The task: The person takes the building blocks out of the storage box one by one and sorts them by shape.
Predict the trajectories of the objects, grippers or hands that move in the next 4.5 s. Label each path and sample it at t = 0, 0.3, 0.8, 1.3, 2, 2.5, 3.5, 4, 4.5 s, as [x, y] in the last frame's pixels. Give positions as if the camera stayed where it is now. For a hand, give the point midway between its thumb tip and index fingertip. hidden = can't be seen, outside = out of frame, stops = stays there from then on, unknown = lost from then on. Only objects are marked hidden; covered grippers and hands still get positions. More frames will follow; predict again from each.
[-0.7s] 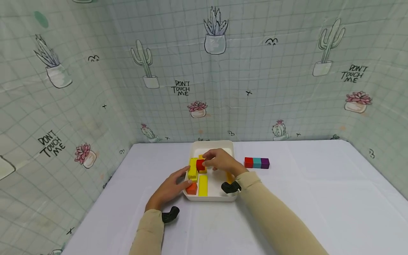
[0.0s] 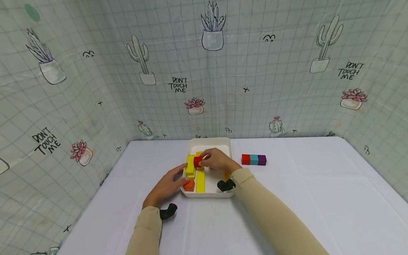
red cube: [198, 161] [200, 161] [203, 155] [214, 153] [224, 152] [235, 155] [258, 151] [264, 152] [270, 153]
right hand: [201, 160] [203, 158] [206, 153] [217, 151] [227, 150] [238, 153] [259, 149] [266, 149] [272, 151]

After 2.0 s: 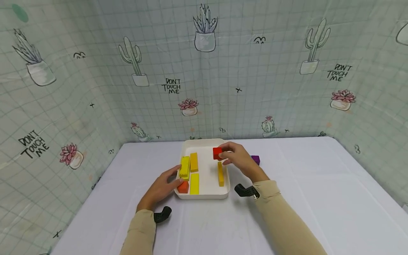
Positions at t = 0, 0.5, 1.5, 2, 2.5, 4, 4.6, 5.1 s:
red cube: [217, 153] [229, 156] [251, 152] [257, 152] [263, 154] [264, 162] stops
right hand: [221, 151] [232, 154] [253, 149] [259, 149] [265, 151] [266, 157] stops

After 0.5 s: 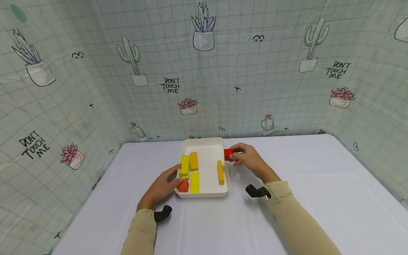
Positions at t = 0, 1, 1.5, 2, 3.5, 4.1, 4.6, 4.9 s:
red cube: [228, 154] [251, 150] [257, 151] [263, 152] [263, 160] stops
right hand: [231, 153] [252, 148] [258, 148] [265, 149] [266, 156] stops

